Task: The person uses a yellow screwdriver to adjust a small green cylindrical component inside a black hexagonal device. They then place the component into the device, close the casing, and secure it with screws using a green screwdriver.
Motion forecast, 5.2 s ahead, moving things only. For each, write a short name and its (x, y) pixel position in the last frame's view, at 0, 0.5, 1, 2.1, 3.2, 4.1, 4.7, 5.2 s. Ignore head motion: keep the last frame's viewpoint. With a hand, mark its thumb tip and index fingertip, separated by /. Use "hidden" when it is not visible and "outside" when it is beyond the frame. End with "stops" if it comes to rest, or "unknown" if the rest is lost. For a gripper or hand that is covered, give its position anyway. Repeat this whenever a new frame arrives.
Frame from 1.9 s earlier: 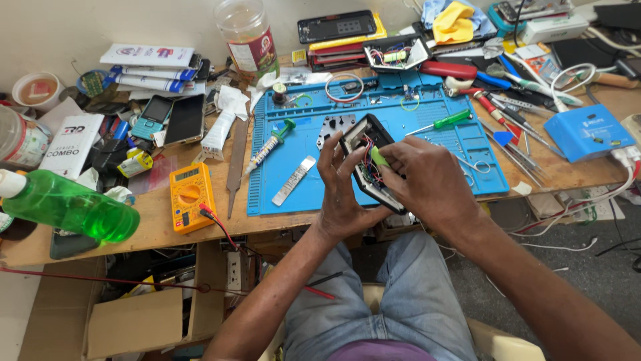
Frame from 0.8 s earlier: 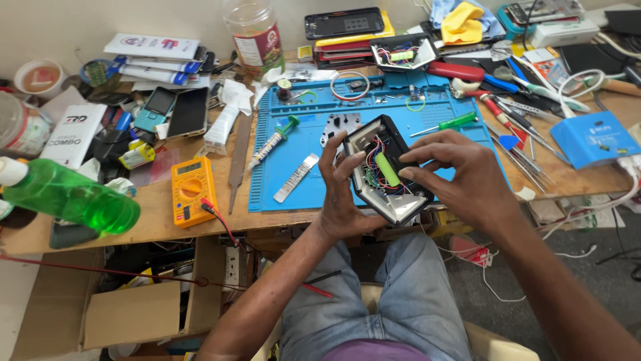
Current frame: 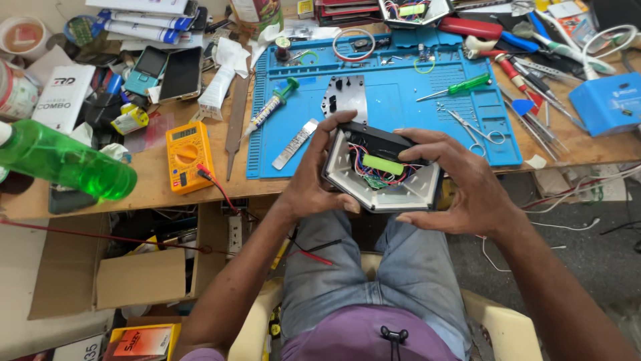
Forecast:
black hexagonal solar light: (383, 168) (388, 175) (385, 177) (384, 179) (380, 183) (375, 177) stops
left hand: (357, 211)/(344, 113) (369, 216)/(363, 139) (366, 222)/(379, 169) (371, 220)/(366, 170) (382, 220)/(367, 160) (379, 208)/(367, 154) stops
right hand: (407, 219)/(407, 156) (409, 219)/(409, 156) (408, 222)/(405, 172) (408, 227)/(388, 174) (387, 189)/(387, 174) (391, 174)/(382, 157) (387, 173)/(387, 156) (388, 171)/(389, 155)

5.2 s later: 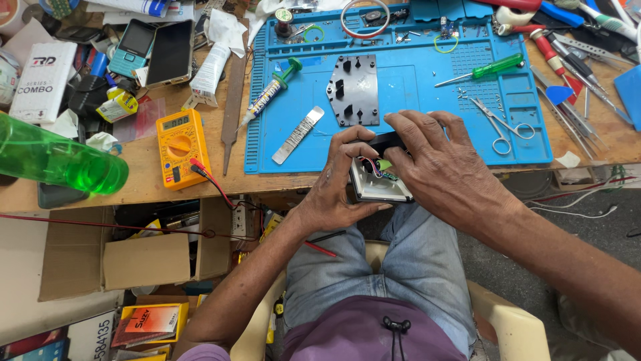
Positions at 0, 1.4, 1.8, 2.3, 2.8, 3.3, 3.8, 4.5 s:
black hexagonal solar light: (384, 172) (387, 164) (388, 163) (388, 164) (387, 162) (397, 157) (397, 154) (394, 149)
green cylindrical battery: (386, 164) (381, 161) (394, 154) (381, 161) (381, 159) (393, 155) (393, 153) hidden
left hand: (388, 208)/(376, 153) (388, 206)/(373, 150) (386, 206)/(372, 149) (387, 205)/(373, 149) (386, 205)/(372, 148) (368, 196)/(381, 154) (369, 188)/(378, 150) (368, 155)/(373, 133)
right hand: (397, 169)/(399, 150) (394, 172)/(387, 154) (397, 169)/(395, 149) (403, 173)/(384, 155) (399, 169)/(383, 151) (464, 160)/(463, 138) (443, 174)/(448, 139) (437, 143)/(445, 111)

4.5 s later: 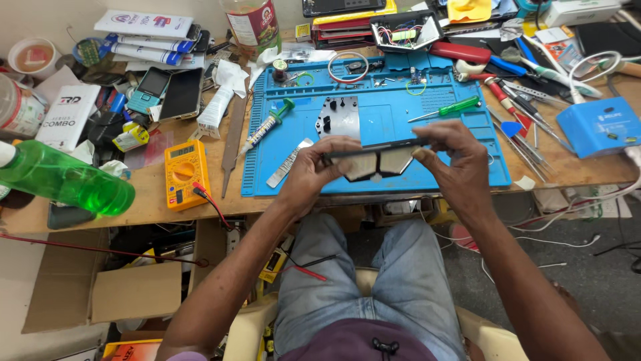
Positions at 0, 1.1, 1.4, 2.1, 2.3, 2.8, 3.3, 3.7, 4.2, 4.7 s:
black hexagonal solar light: (375, 160) (375, 135) (391, 135) (405, 145) (403, 146) (398, 149) (388, 147) (364, 138) (371, 155) (373, 152)
left hand: (352, 164)/(357, 147) (346, 154)/(366, 144) (369, 165)/(384, 153) (361, 140)/(395, 126) (366, 141)/(400, 130) (360, 142)/(397, 129) (351, 141)/(392, 113) (322, 130)/(357, 96) (334, 133)/(364, 121) (338, 134)/(367, 120)
right hand: (412, 154)/(417, 128) (453, 117)/(452, 70) (461, 110)/(440, 59) (459, 159)/(449, 51) (446, 150)/(427, 53) (434, 138)/(415, 61) (640, 119)/(613, 33) (560, 153)/(533, 76) (362, 133)/(339, 66) (388, 127)/(356, 75)

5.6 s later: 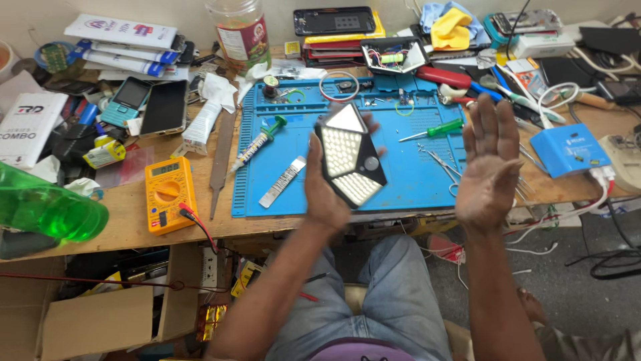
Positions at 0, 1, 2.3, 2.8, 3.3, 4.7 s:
black hexagonal solar light: (351, 155) (363, 178) (338, 182) (336, 190) (339, 183) (324, 186)
green cylindrical battery: hidden (358, 176) (336, 178) (333, 185) (337, 180) hidden
black back cover plate: (332, 136) (332, 136) (395, 165) (407, 162) (469, 114) (324, 183)
left hand: (315, 135)/(345, 105) (366, 216)/(331, 140) (341, 221)/(309, 147) (338, 227)/(308, 149) (338, 223)/(311, 144) (329, 217)/(302, 145)
right hand: (510, 159)/(492, 104) (398, 174)/(394, 146) (398, 158)/(399, 139) (408, 148)/(413, 140) (503, 113)/(478, 103) (336, 224)/(314, 169)

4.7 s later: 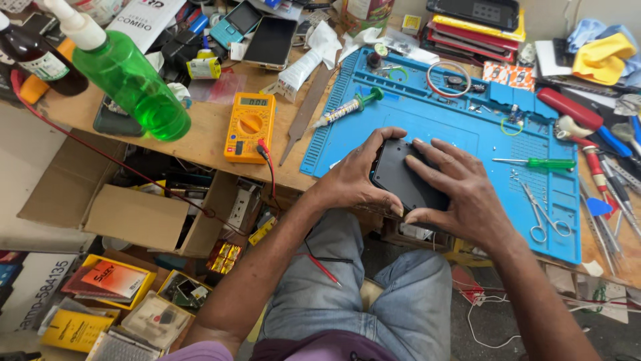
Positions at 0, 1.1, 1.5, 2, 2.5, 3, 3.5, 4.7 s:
black hexagonal solar light: (409, 180) (487, 116) (491, 92) (470, 114) (456, 98) (456, 101) (462, 113) (455, 127)
black back cover plate: (409, 178) (505, 111) (513, 80) (491, 105) (473, 89) (471, 89) (476, 103) (468, 118)
green-handled screwdriver: (536, 162) (536, 162) (536, 162) (536, 162) (530, 168) (552, 186) (551, 216) (541, 178)
left hand: (402, 213)/(400, 131) (467, 107)/(463, 86) (483, 98)/(470, 64) (467, 112)/(460, 86) (454, 94)/(444, 76) (455, 93)/(445, 75) (460, 104)/(449, 87) (452, 102)/(445, 97)
right hand: (405, 223)/(406, 159) (501, 125)/(508, 107) (500, 99)/(520, 72) (578, 207)/(578, 196) (549, 180)/(534, 166) (557, 199)/(589, 159) (521, 212)/(518, 202) (521, 166)/(519, 159)

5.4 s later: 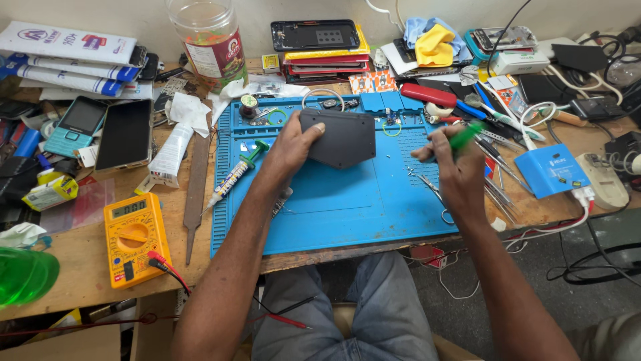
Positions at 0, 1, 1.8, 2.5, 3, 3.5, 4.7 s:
black hexagonal solar light: (338, 139) (355, 156) (357, 157) (357, 156) (356, 155) (361, 151) (352, 154)
black back cover plate: (338, 137) (355, 154) (357, 155) (358, 154) (356, 153) (361, 149) (352, 152)
green-handled screwdriver: (456, 142) (337, 117) (318, 123) (341, 128) (352, 125) (437, 167) (362, 107)
left hand: (322, 127)/(317, 118) (341, 143)/(340, 130) (344, 141)/(338, 139) (344, 143)/(342, 134) (344, 142)/(342, 134) (342, 137)/(333, 129) (332, 138)/(331, 138)
right hand: (433, 132)/(425, 135) (343, 132)/(354, 127) (334, 130)/(335, 120) (345, 139)/(336, 125) (352, 128)/(347, 125) (440, 171)/(430, 163) (361, 113)/(388, 76)

